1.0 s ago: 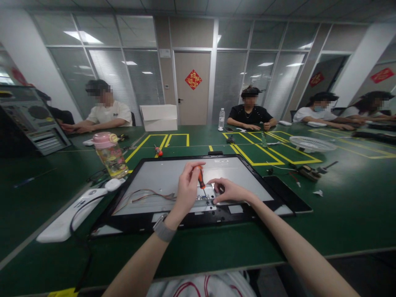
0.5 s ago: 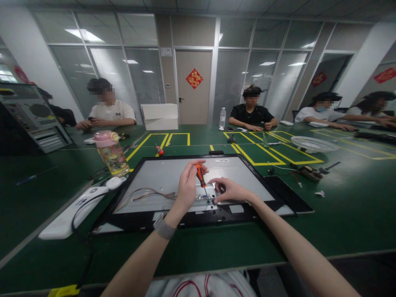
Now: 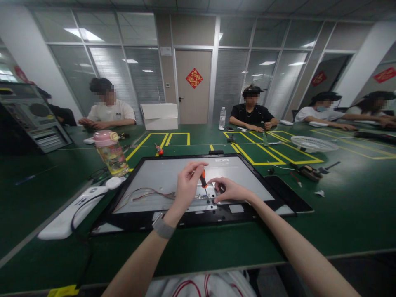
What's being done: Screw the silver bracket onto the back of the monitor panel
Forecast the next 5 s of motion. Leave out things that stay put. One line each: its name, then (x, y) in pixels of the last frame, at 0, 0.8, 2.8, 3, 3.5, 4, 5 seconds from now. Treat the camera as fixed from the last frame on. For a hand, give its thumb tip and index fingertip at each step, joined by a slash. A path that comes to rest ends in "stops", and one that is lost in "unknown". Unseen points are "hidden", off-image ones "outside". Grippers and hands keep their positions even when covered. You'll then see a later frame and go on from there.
left hand: (205, 167)/(207, 166) (204, 168)/(205, 165) (196, 165)/(200, 163) (198, 166)/(203, 163) (196, 167)/(203, 162) (198, 167)/(203, 162) (201, 166)/(205, 163)

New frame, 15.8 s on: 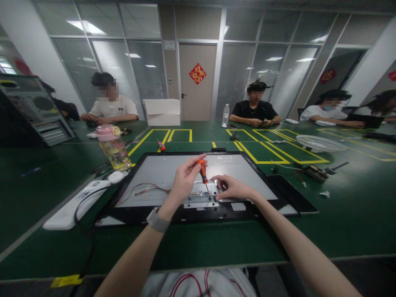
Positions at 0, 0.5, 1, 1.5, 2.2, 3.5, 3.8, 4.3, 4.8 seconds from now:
orange and black screwdriver: (204, 177) (204, 177) (204, 177) (205, 177) (203, 179) (202, 178) (202, 177) (204, 176) (186, 166)
left hand: (202, 164)/(206, 157) (201, 163)/(206, 158) (200, 163)/(206, 158) (203, 164)/(208, 159) (207, 167)/(205, 168) (199, 161)/(203, 159) (198, 161)/(204, 158) (198, 161)/(203, 156) (185, 158)/(178, 147)

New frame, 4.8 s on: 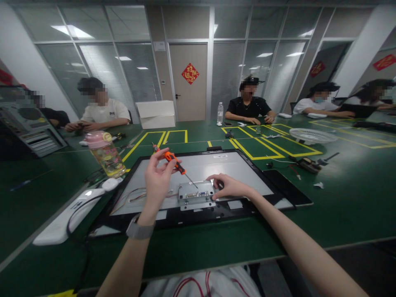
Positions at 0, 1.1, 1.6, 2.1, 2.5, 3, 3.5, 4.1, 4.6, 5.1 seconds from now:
orange and black screwdriver: (180, 168) (184, 179) (179, 181) (175, 186) (182, 182) (183, 179) (173, 174) (156, 176) (156, 181) (159, 184)
left hand: (178, 160)/(171, 150) (189, 172)/(185, 162) (180, 164)/(178, 168) (174, 162)/(173, 175) (184, 163)/(183, 165) (189, 168)/(190, 164) (178, 164)/(177, 153) (156, 154)/(158, 169) (143, 154)/(148, 167) (147, 157)/(149, 169)
right hand: (213, 201)/(206, 183) (213, 200)/(206, 182) (213, 200)/(206, 182) (213, 200)/(207, 182) (213, 200)/(207, 182) (213, 200)/(206, 183) (213, 199)/(207, 182) (190, 198)/(183, 200) (186, 200)/(183, 202) (189, 202)/(186, 205)

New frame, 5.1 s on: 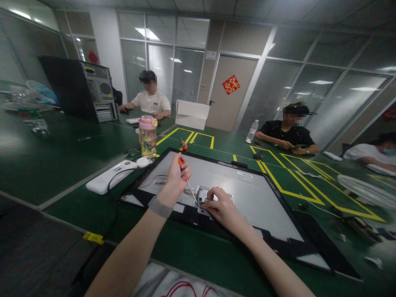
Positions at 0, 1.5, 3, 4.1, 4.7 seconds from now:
orange and black screwdriver: (186, 177) (200, 183) (187, 174) (182, 172) (183, 173)
left hand: (184, 150)/(182, 161) (202, 159)/(200, 170) (182, 147)/(181, 159) (175, 146)/(174, 158) (176, 147)/(176, 158)
right hand: (205, 206)/(201, 208) (210, 206)/(208, 207) (207, 201)/(199, 203) (210, 198)/(212, 201) (208, 206)/(201, 209)

